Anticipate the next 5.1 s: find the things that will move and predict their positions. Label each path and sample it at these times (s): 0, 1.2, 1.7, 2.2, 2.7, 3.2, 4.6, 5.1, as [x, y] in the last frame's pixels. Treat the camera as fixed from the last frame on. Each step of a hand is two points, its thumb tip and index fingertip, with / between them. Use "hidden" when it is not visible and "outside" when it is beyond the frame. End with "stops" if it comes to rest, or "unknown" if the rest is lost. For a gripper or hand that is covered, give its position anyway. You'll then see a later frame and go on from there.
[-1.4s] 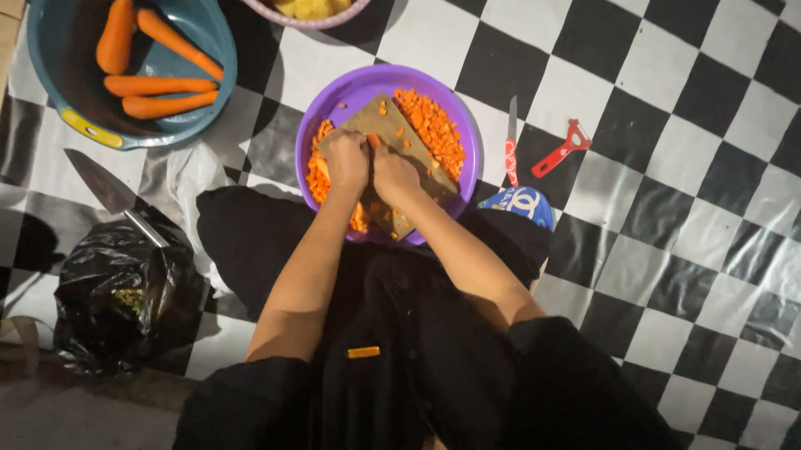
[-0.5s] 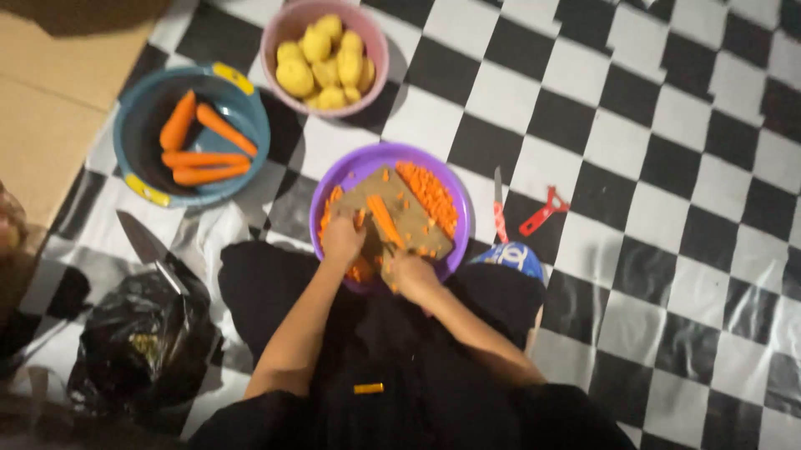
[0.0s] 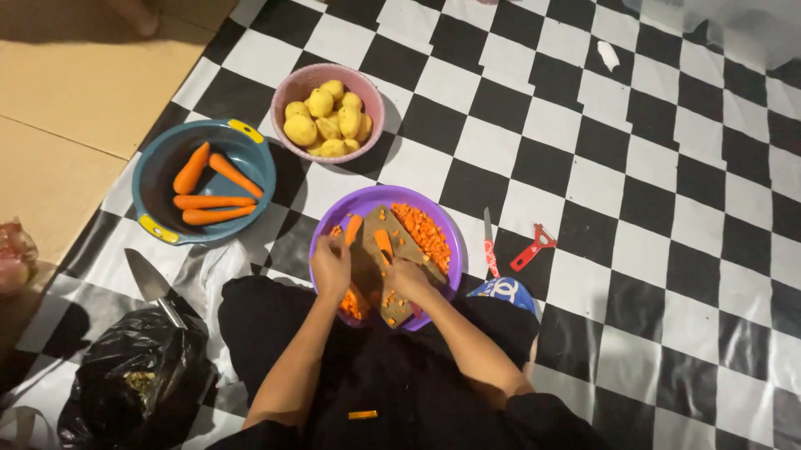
knife with dark pink handle: [389, 261] [380, 287] [379, 289] [380, 292] [381, 296] [403, 291] [416, 306] [414, 308]
carrot cut into long strips: [382, 243] [370, 237] [375, 256] [372, 241] [376, 258] [386, 250] [378, 256] [383, 249]
left hand: [343, 245]/[337, 243] [357, 239]/[359, 246] [358, 245]/[357, 246] [355, 243]/[356, 249] [355, 243]/[356, 244] [352, 259]/[354, 260] [374, 268]/[372, 273] [369, 255]/[372, 258]
right hand: [383, 265]/[391, 270] [368, 251]/[370, 248] [384, 295]/[386, 292] [364, 255]/[366, 251] [386, 301]/[391, 304] [402, 300]/[409, 303] [401, 284]/[404, 279] [379, 259]/[385, 260]

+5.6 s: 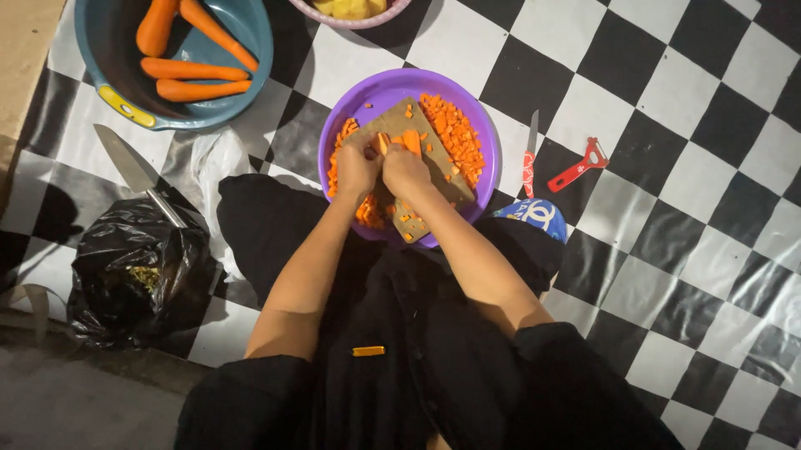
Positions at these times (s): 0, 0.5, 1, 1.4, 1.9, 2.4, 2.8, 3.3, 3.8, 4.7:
knife with dark pink handle: [424, 220] [422, 222] [424, 228] [426, 233] [429, 239] [422, 232] [416, 227] [423, 222] [424, 220] [430, 215]
carrot cut into long strips: [396, 146] [404, 166] [397, 147] [398, 151] [402, 165] [397, 152] [404, 161] [399, 171] [397, 170] [391, 146]
left hand: [382, 156]/[380, 145] [385, 156]/[376, 134] [379, 154]/[375, 138] [379, 152]/[374, 136] [376, 153]/[373, 138] [376, 154]/[375, 142] [375, 151]/[372, 140] [390, 143]/[357, 122] [388, 152]/[356, 126] [403, 161]/[376, 136]
right hand: [387, 158]/[395, 161] [425, 233]/[430, 234] [387, 157]/[390, 160] [392, 172]/[395, 174] [414, 222]/[420, 218] [386, 163]/[388, 160] [407, 209]/[408, 209] [423, 231]/[431, 235] [423, 232]/[430, 235] [428, 224]/[425, 236]

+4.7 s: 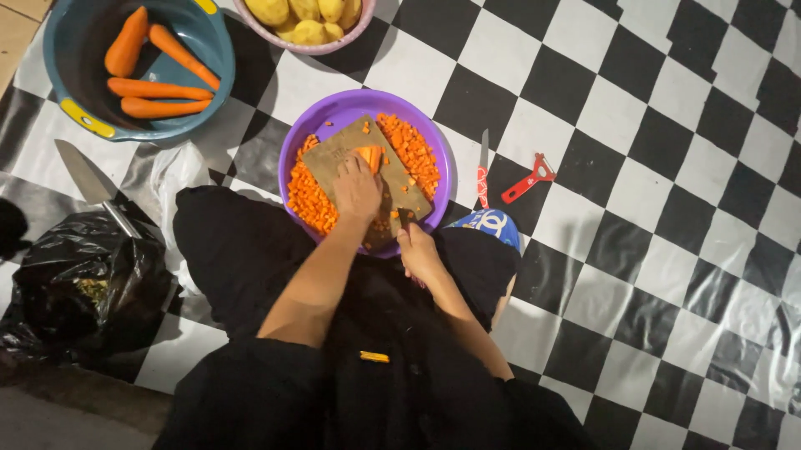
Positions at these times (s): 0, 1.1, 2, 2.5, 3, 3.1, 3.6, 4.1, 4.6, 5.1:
knife with dark pink handle: [405, 225] [391, 157] [410, 154] [391, 158] [393, 161] [394, 160] [397, 174] [419, 159] [427, 162] [427, 162]
knife with red and white patterned handle: [483, 169] [483, 169] [483, 169] [483, 169] [483, 169] [483, 169] [483, 169] [483, 169] [495, 170] [395, 179]
left hand: [379, 177]/[353, 154] [366, 177]/[360, 170] [366, 183]/[354, 167] [370, 182]/[355, 158] [371, 183]/[361, 166] [367, 181]/[361, 163] [364, 182]/[359, 172] [371, 185]/[359, 170] [363, 185]/[358, 164] [363, 185]/[358, 171]
right hand: [404, 233]/[401, 245] [383, 166]/[387, 157] [401, 163]/[404, 160] [378, 165]/[383, 165] [380, 170]/[384, 163] [383, 171]/[389, 164] [397, 184]/[405, 189] [435, 163]/[441, 163] [488, 184]/[499, 177] [398, 189]/[412, 186]

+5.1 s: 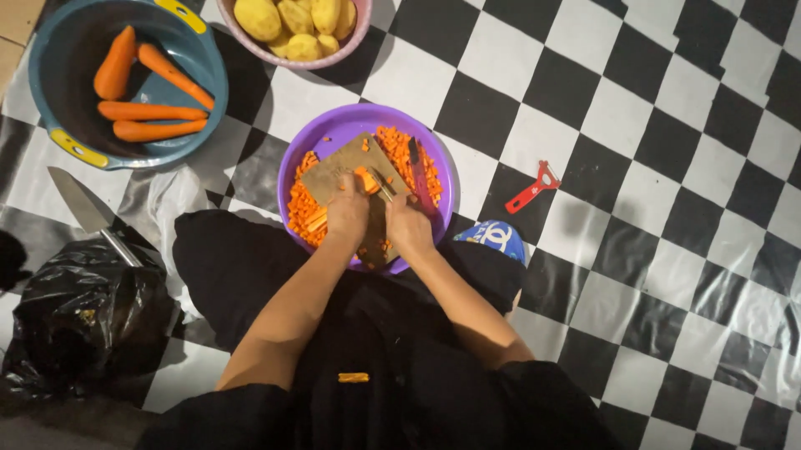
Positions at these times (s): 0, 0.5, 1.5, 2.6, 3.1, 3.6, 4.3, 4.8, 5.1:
knife with red and white patterned handle: [387, 194] [396, 206] [381, 188] [382, 197] [377, 196] [378, 196] [371, 195] [377, 203] [369, 196]
right hand: [390, 203]/[405, 199] [394, 218]/[404, 219] [381, 197]/[390, 200] [389, 216]/[394, 214] [378, 205]/[388, 206] [382, 208]/[389, 210] [379, 206]/[382, 202] [379, 212]/[389, 219] [374, 206]/[380, 206]

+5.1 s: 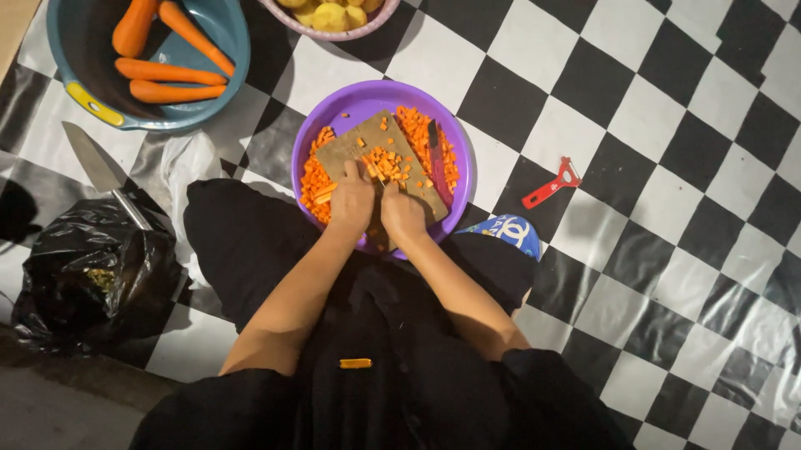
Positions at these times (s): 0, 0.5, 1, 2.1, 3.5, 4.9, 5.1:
knife with red and white patterned handle: [384, 186] [393, 193] [382, 186] [394, 209] [373, 196] stops
carrot cut into long strips: [363, 171] [363, 171] [359, 175] [351, 177] [352, 183] [346, 177] [346, 174]
left hand: [365, 184]/[356, 165] [369, 191]/[352, 170] [360, 182]/[352, 171] [361, 187]/[348, 165] [348, 189]/[340, 178] [341, 180]/[339, 182] [342, 180]/[340, 182]
right hand: [388, 197]/[394, 197] [396, 210]/[404, 209] [386, 199]/[394, 198] [397, 222]/[405, 220] [377, 209]/[381, 206] [374, 204]/[375, 201] [380, 211]/[384, 200]

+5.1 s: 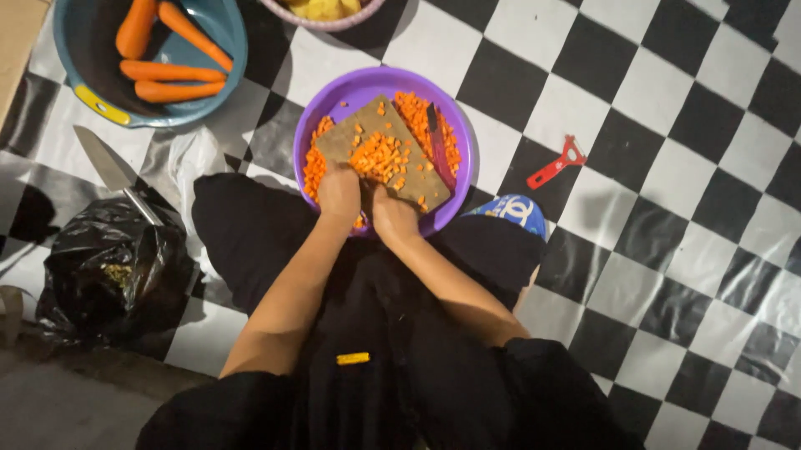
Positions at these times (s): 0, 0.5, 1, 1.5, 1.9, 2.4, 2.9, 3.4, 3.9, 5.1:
knife with red and white patterned handle: [373, 188] [372, 195] [383, 199] [396, 194] [400, 195] [412, 183] [404, 177] [378, 197] [364, 190] [373, 211]
brown cutting board: [382, 161] [382, 161] [382, 161] [382, 161] [366, 183] [366, 177] [363, 179] [367, 167] stops
right hand: [383, 208]/[387, 197] [376, 207]/[384, 205] [390, 218]/[397, 218] [396, 204]/[403, 213] [400, 204]/[408, 206] [409, 190]/[417, 196] [398, 194]/[408, 194] [376, 209]/[384, 210] [366, 206]/[371, 206] [375, 228]/[382, 229]

